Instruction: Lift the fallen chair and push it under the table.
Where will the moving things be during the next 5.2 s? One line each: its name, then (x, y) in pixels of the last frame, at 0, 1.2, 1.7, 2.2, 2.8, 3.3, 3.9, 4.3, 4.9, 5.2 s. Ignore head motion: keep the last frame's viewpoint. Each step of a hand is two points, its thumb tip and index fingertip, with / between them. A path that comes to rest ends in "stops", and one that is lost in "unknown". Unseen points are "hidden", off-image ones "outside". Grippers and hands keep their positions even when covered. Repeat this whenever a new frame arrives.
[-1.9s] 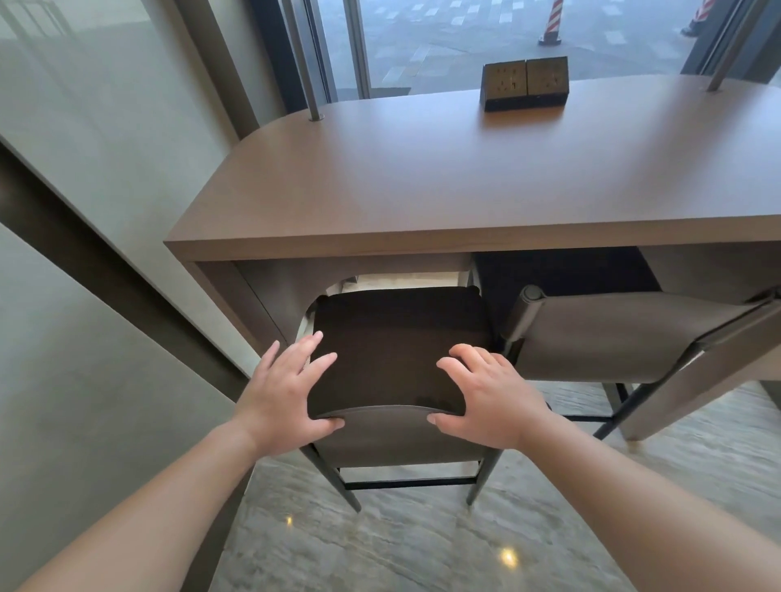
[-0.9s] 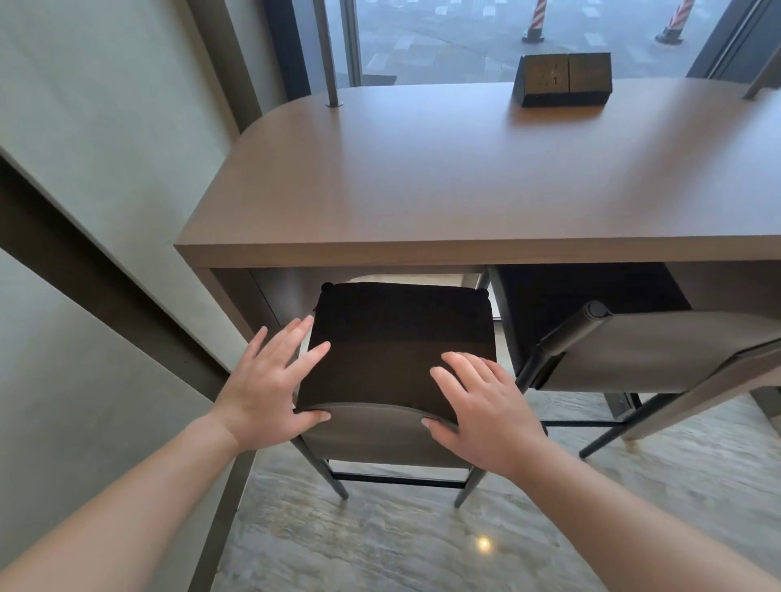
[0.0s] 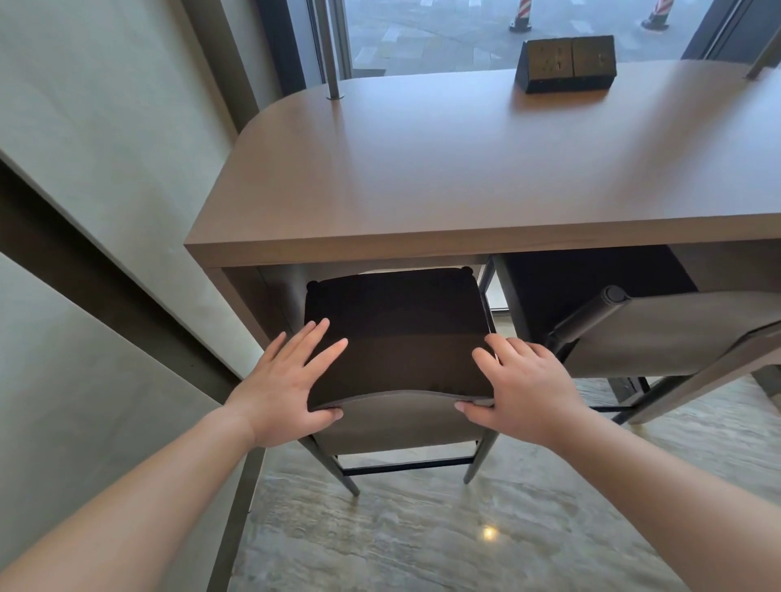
gray-backed bar chair with black seat: (397, 395) (417, 391) (430, 372) (414, 362) (406, 356) (409, 348) (418, 343) (434, 350) (467, 348) (455, 345)
gray-backed bar chair with black seat: (653, 317) (653, 317) (653, 317) (653, 317) (653, 317) (653, 317) (653, 317) (689, 316) stops
left hand: (342, 408)/(344, 335) (358, 403)/(357, 330) (376, 367)/(379, 297) (363, 352)/(370, 287) (354, 350)/(360, 284) (353, 344)/(353, 282) (445, 375)/(458, 339) (510, 377)/(519, 352) (534, 343)/(528, 326) (520, 357)/(529, 330)
right hand: (462, 405)/(487, 366) (481, 395)/(471, 335) (497, 382)/(491, 326) (478, 372)/(477, 319) (465, 364)/(468, 309) (463, 346)/(463, 293) (527, 371)/(521, 332) (637, 362)/(630, 343) (640, 319)/(601, 286) (631, 318)/(592, 288)

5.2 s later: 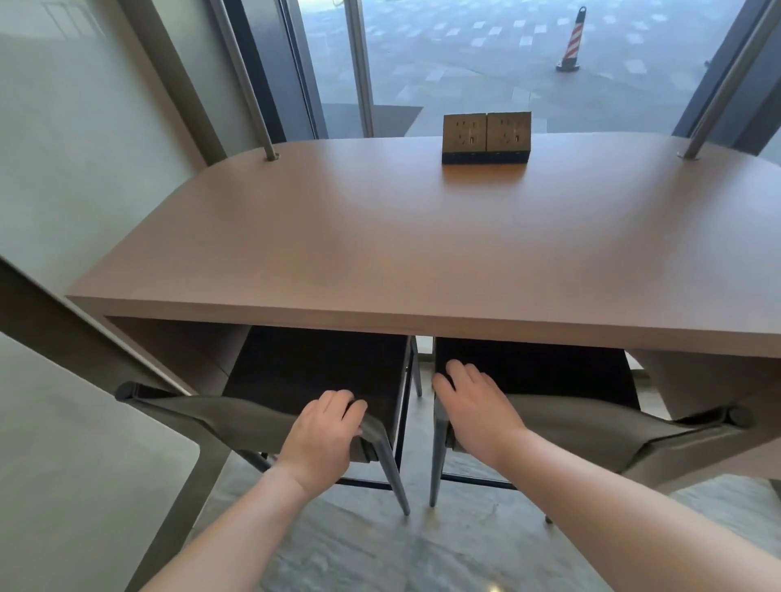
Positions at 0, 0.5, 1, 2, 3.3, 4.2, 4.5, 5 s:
gray-backed bar chair with black seat: (271, 417) (284, 406) (293, 400) (288, 403) (297, 404) (304, 400) (300, 399) (294, 397)
gray-backed bar chair with black seat: (565, 411) (564, 412) (561, 413) (561, 412) (494, 409) (494, 409) (494, 409) (524, 415)
left hand: (347, 436)/(358, 410) (364, 422)/(379, 396) (383, 413)/(393, 390) (384, 410)/(393, 390) (150, 401)/(172, 392) (161, 398)/(177, 380) (164, 395)/(180, 382) (356, 402)/(364, 398)
right hand: (470, 411)/(437, 374) (468, 410)/(437, 370) (466, 414)/(438, 375) (467, 413)/(438, 377) (379, 411)/(357, 390) (374, 404)/(359, 388) (369, 401)/(360, 387) (431, 458)/(412, 416)

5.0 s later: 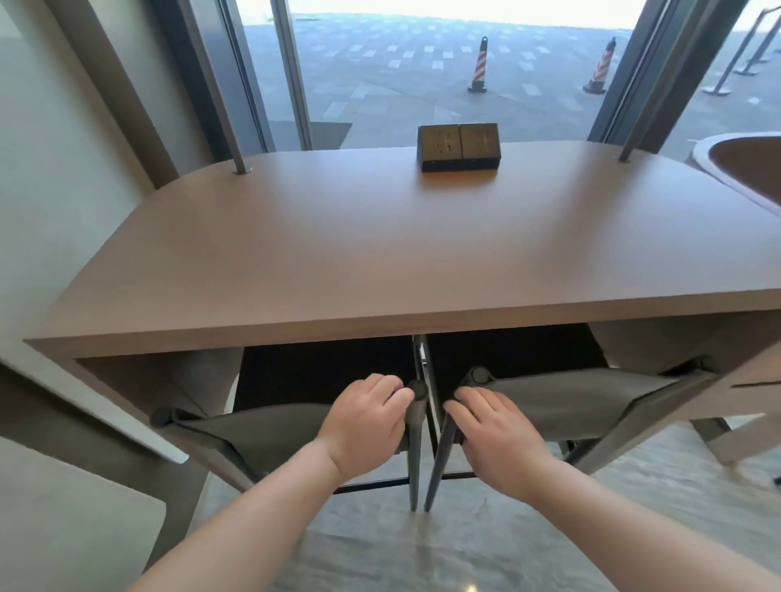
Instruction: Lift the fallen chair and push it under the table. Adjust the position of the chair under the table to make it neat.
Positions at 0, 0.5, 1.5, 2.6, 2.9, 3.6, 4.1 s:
gray-backed bar chair with black seat: (561, 391) (588, 385) (655, 382) outside outside outside hidden
left hand: (401, 406)/(407, 401) (502, 397)/(504, 377) (493, 407)/(509, 392) (671, 374)/(687, 368) outside outside outside
right hand: (475, 450)/(451, 412) (660, 413)/(642, 376) (714, 396)/(687, 382) outside outside unknown

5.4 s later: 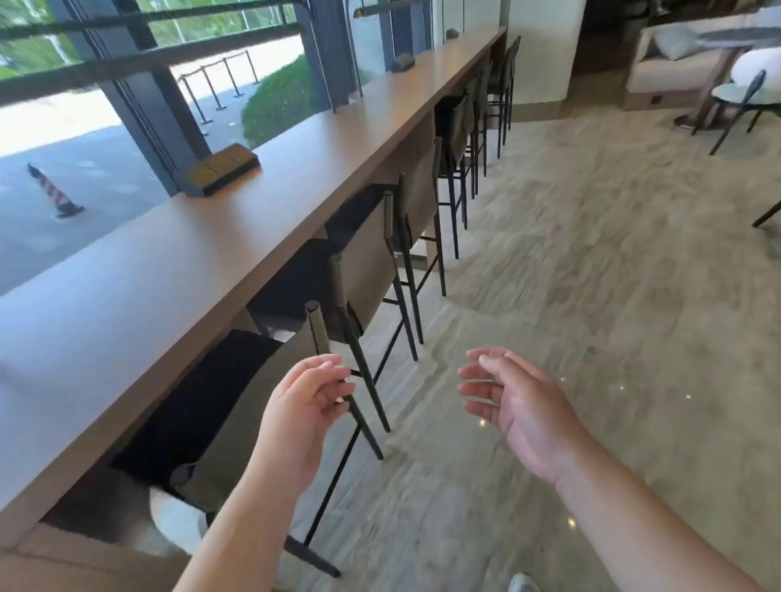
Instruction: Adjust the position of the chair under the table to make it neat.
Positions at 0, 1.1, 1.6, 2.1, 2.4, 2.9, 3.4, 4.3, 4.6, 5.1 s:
gray-backed bar chair with black seat: (238, 421) (238, 421) (238, 421) (238, 421) (238, 421) (265, 420) (267, 423) (265, 416) stops
left hand: (333, 371)/(345, 361) (301, 256)/(302, 248) (270, 264)/(273, 255) (294, 272)/(293, 267) (311, 275)/(311, 270) (322, 311)/(311, 302) (327, 326)/(316, 307) (317, 322)/(307, 303) (316, 312)/(307, 296) (307, 316)/(299, 305)
right hand: (479, 360)/(468, 357) (378, 198)/(369, 202) (328, 213)/(319, 216) (329, 219)/(322, 222) (330, 230)/(324, 232) (337, 259)/(326, 262) (359, 262)/(342, 265) (357, 260)/(339, 265) (358, 258)/(342, 264) (343, 274)/(332, 273)

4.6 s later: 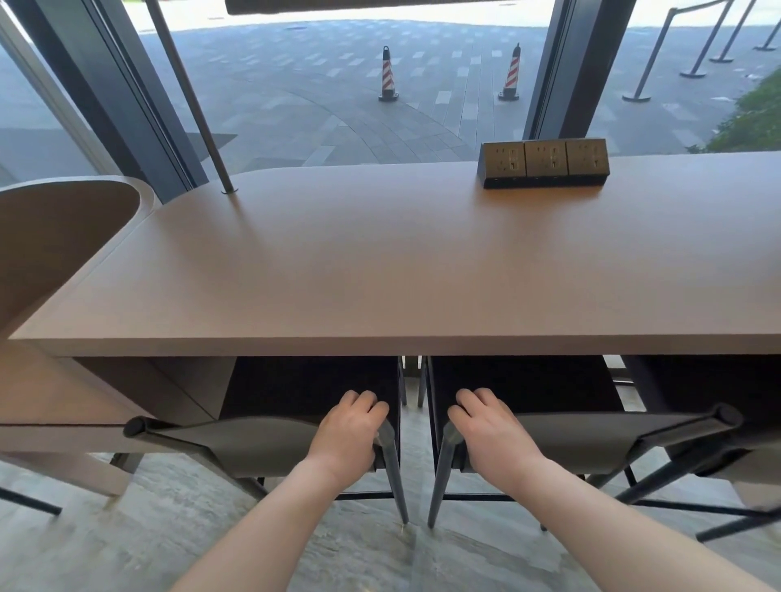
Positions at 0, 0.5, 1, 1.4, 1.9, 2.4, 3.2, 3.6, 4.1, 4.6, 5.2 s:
gray-backed bar chair with black seat: (275, 431) (261, 432) (289, 429) (293, 429) (295, 431) (292, 429) (283, 428) stops
gray-backed bar chair with black seat: (564, 427) (553, 428) (553, 428) (553, 428) (553, 428) (553, 428) (553, 428) (527, 429) (542, 423) stops
left hand: (362, 439)/(383, 410) (335, 436)/(346, 415) (156, 465)/(157, 439) (134, 457)/(155, 437) (137, 443)/(157, 439) (141, 432)/(159, 430) (359, 426)/(366, 414) (479, 444)/(484, 430) (485, 447)/(493, 421) (466, 450)/(487, 423) (465, 452)/(487, 423)
right hand: (494, 449)/(465, 428) (440, 446)/(430, 427) (363, 440)/(350, 429) (378, 447)/(353, 427) (386, 455)/(358, 431) (381, 459)/(353, 435) (408, 459)/(392, 430) (573, 451)/(558, 422) (738, 458)/(722, 427) (741, 452)/(712, 420) (738, 451)/(707, 421)

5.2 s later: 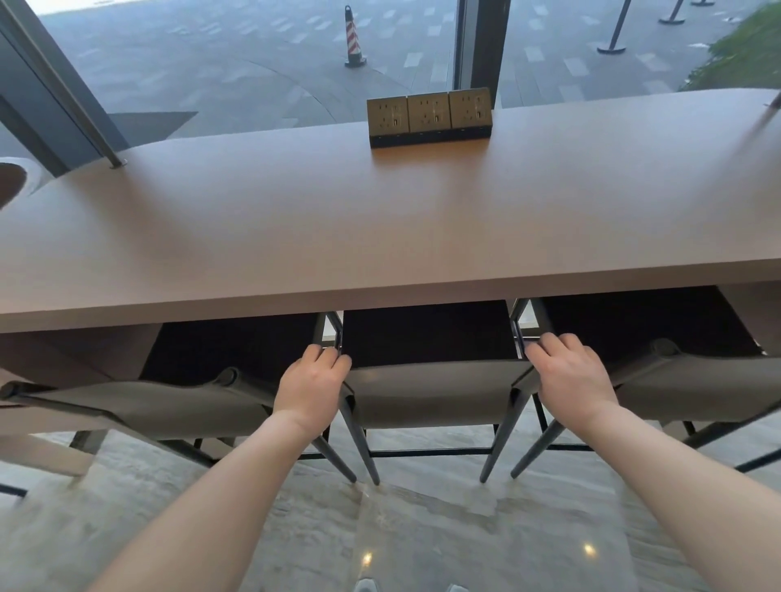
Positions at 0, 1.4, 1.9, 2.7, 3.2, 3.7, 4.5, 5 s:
gray-backed bar chair with black seat: (432, 378) (407, 372) (407, 372) (400, 380) (395, 382) stops
gray-backed bar chair with black seat: (689, 372) (689, 372) (689, 372) (668, 376) (673, 381) (678, 384) (681, 388) (686, 391)
left hand: (309, 402)/(333, 375) (528, 394)/(540, 388) (577, 359)/(582, 348) (586, 361)/(590, 350) (561, 374)/(565, 352) (559, 363)/(561, 348) stops
right hand: (564, 384)/(540, 359) (605, 409)/(606, 391) (687, 375)/(680, 365) (702, 351)/(693, 338) (677, 360)/(657, 342) (682, 363)/(652, 341) (671, 359)/(653, 344) (664, 359)/(649, 346)

